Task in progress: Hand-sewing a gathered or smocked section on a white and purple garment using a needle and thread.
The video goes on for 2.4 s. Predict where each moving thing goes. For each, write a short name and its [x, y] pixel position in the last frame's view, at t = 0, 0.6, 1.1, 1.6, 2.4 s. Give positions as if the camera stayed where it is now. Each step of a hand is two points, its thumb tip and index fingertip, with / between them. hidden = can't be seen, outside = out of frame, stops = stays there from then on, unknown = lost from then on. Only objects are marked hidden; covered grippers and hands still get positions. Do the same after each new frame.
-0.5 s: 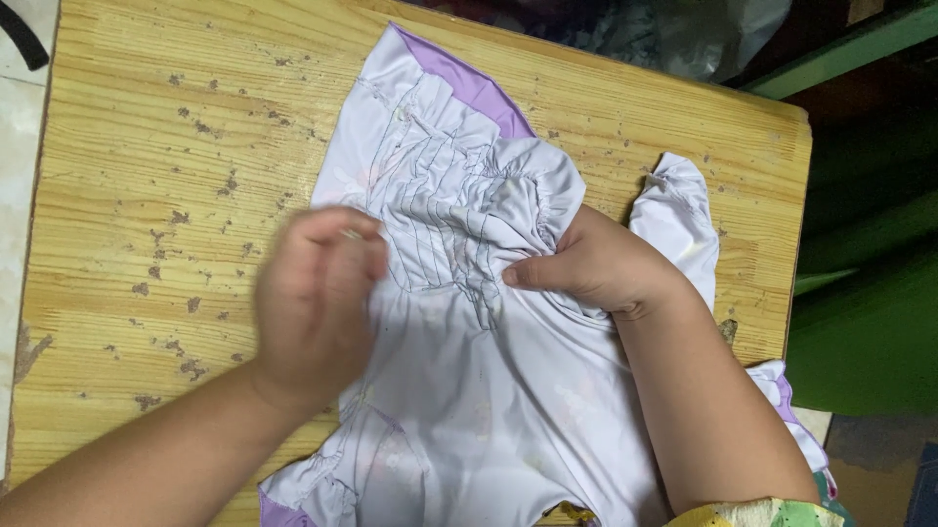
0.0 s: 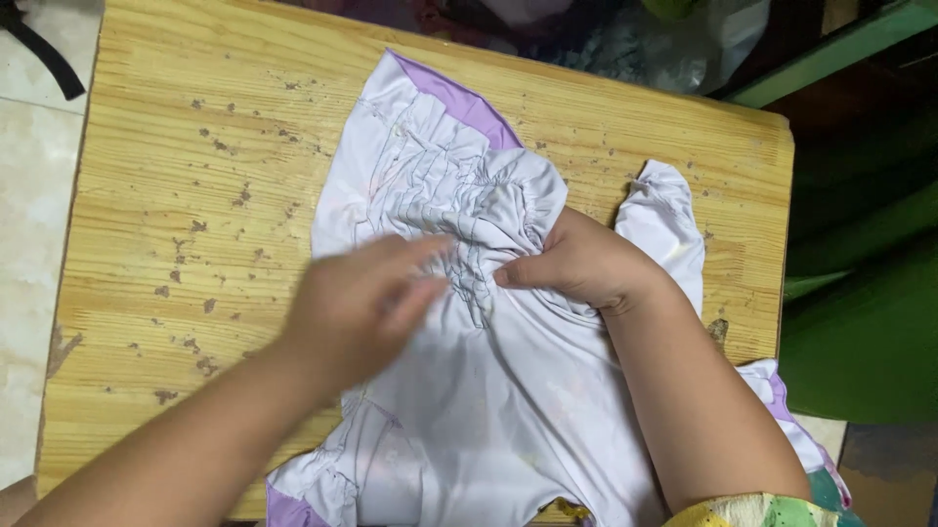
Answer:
sewing needle with thread: [367, 246] [382, 258] [461, 302] [468, 296] [471, 297]
left hand: [433, 278]/[438, 238] [403, 269]/[412, 253] [450, 302]/[456, 303] [454, 297]/[461, 301] [455, 299]/[457, 308]
right hand: [514, 280]/[490, 243] [513, 292]/[493, 222] [510, 293]/[491, 225] [511, 292]/[493, 230] [514, 290]/[496, 231]

